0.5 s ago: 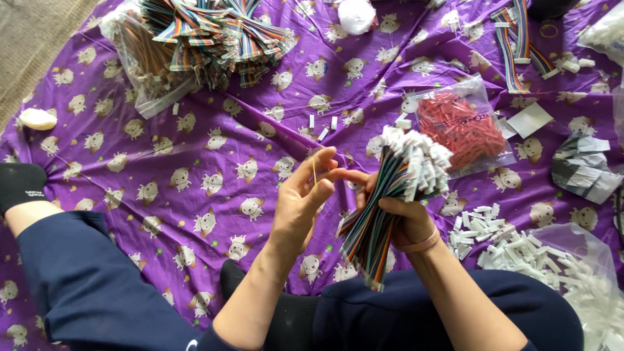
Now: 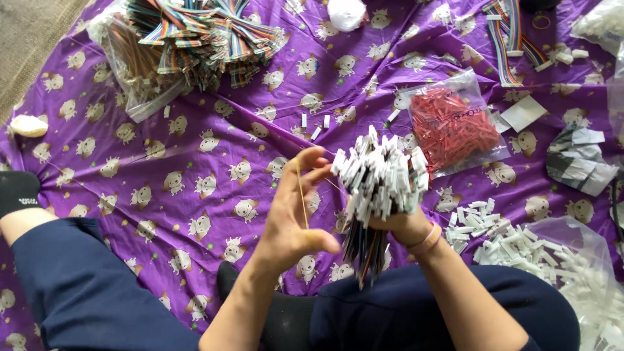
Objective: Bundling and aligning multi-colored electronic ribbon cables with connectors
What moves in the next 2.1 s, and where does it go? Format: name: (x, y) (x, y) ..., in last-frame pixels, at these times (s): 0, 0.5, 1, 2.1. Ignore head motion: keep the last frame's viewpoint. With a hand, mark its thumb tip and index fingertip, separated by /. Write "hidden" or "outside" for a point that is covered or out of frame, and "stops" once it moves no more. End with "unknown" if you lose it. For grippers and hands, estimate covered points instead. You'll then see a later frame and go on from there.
bundle of rainbow ribbon cables with white connectors: (376, 200) (361, 211) (355, 228) (323, 176)
left hand: (342, 256)/(324, 148) (363, 246)/(328, 156) (358, 244)/(329, 160) (354, 203)/(345, 180)
right hand: (352, 213)/(355, 188) (339, 230)/(348, 224) (332, 239)/(331, 220) (334, 217)/(337, 186)

